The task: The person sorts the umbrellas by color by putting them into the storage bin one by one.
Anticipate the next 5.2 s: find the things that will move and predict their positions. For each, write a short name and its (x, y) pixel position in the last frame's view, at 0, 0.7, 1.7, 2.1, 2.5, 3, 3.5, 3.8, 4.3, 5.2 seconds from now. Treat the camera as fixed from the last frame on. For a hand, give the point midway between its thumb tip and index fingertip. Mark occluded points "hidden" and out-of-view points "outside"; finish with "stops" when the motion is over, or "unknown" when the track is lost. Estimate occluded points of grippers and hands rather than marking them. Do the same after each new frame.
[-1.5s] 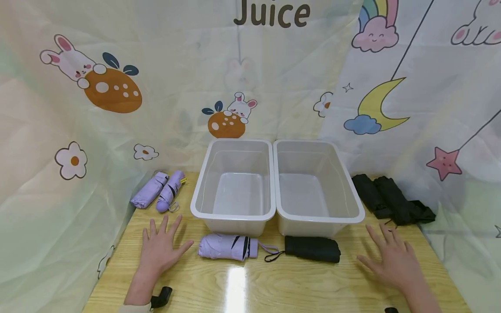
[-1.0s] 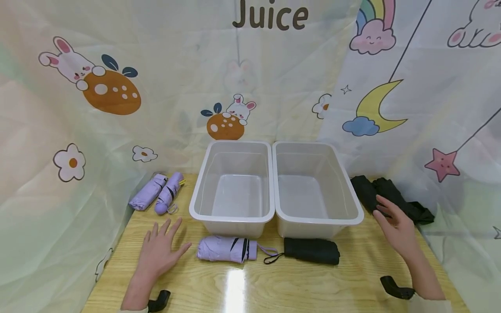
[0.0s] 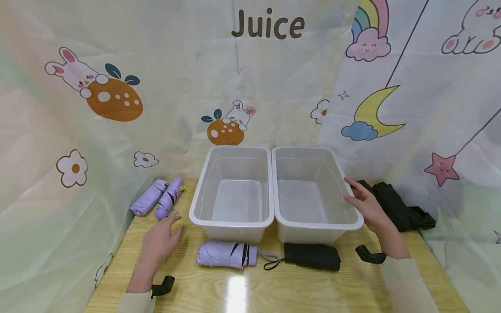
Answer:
folded purple umbrella: (170, 199) (170, 199) (177, 196) (173, 193) (172, 178) (189, 161) (224, 158) (233, 161) (242, 171) (246, 178)
left hand: (181, 223) (174, 197) (180, 189) (177, 184) (179, 168) (202, 155) (235, 156) (244, 162) (252, 174) (254, 181)

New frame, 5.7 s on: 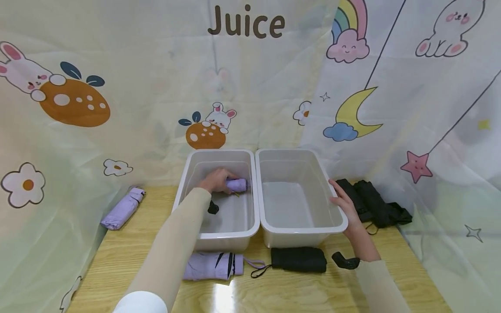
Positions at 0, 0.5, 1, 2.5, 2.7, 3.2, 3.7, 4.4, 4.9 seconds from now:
folded purple umbrella: (124, 209) (124, 209) hidden (129, 204) (134, 205) (138, 204) (143, 185) (211, 180) (224, 184)
left hand: (236, 187) (233, 174) (187, 155) (136, 200) (139, 203) (146, 201) (154, 183) (220, 181) (233, 186)

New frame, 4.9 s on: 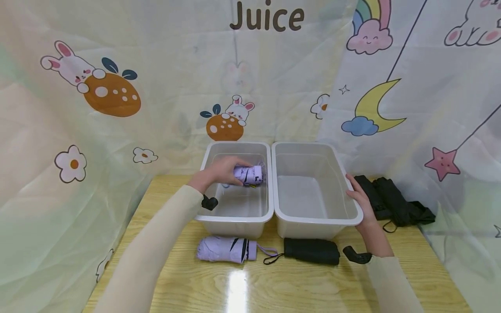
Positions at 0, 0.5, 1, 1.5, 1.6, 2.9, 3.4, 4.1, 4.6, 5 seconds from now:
folded purple umbrella: (241, 175) (243, 180) (244, 182) (244, 186) (244, 191) (237, 193) stops
folded purple umbrella: (226, 250) (226, 250) (226, 250) (226, 250) (226, 250) (226, 250) (226, 250) (229, 254) (236, 256) (240, 260)
left hand: (250, 177) (250, 183) (249, 186) (249, 189) (248, 190) (220, 195) (221, 247) (235, 259) (243, 258) (250, 261)

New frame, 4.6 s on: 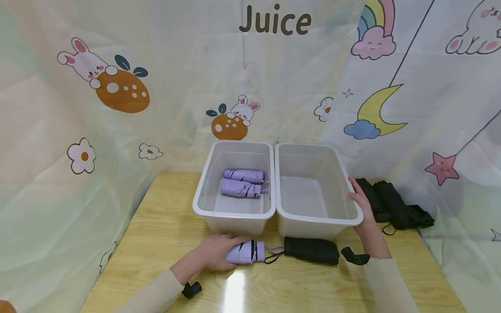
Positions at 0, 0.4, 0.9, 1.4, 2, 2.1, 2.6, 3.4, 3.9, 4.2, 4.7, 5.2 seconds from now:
folded purple umbrella: (237, 253) (242, 256) (240, 207) (240, 171) (242, 165) (242, 167) (247, 176) (247, 179) (247, 179) (243, 178) stops
left hand: (245, 254) (252, 257) (250, 209) (248, 171) (248, 167) (248, 169) (250, 179) (251, 182) (254, 178) (257, 163) (215, 156) (211, 176)

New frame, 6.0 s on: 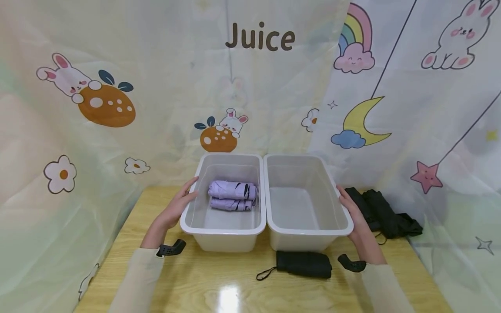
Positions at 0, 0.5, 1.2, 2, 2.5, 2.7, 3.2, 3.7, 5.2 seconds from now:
folded black umbrella: (363, 208) (363, 208) (353, 203) (353, 201) (362, 190) (362, 180) (341, 162) (312, 161) (289, 178)
right hand: (342, 191) (355, 190) (351, 198) (353, 199) (358, 187) (357, 179) (333, 160) (305, 160) (284, 179)

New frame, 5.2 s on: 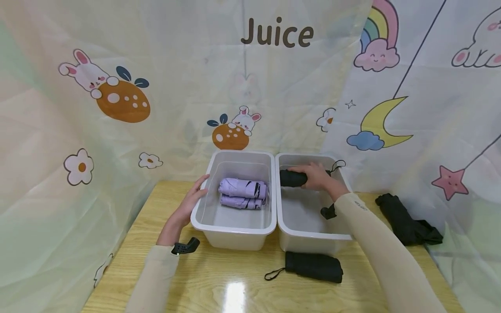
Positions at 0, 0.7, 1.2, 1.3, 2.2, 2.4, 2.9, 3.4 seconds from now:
folded black umbrella: (301, 179) (298, 183) (298, 187) (298, 188) (302, 192) stops
right hand: (296, 179) (295, 184) (295, 187) (295, 188) (317, 173) (333, 171) (384, 182) (403, 199)

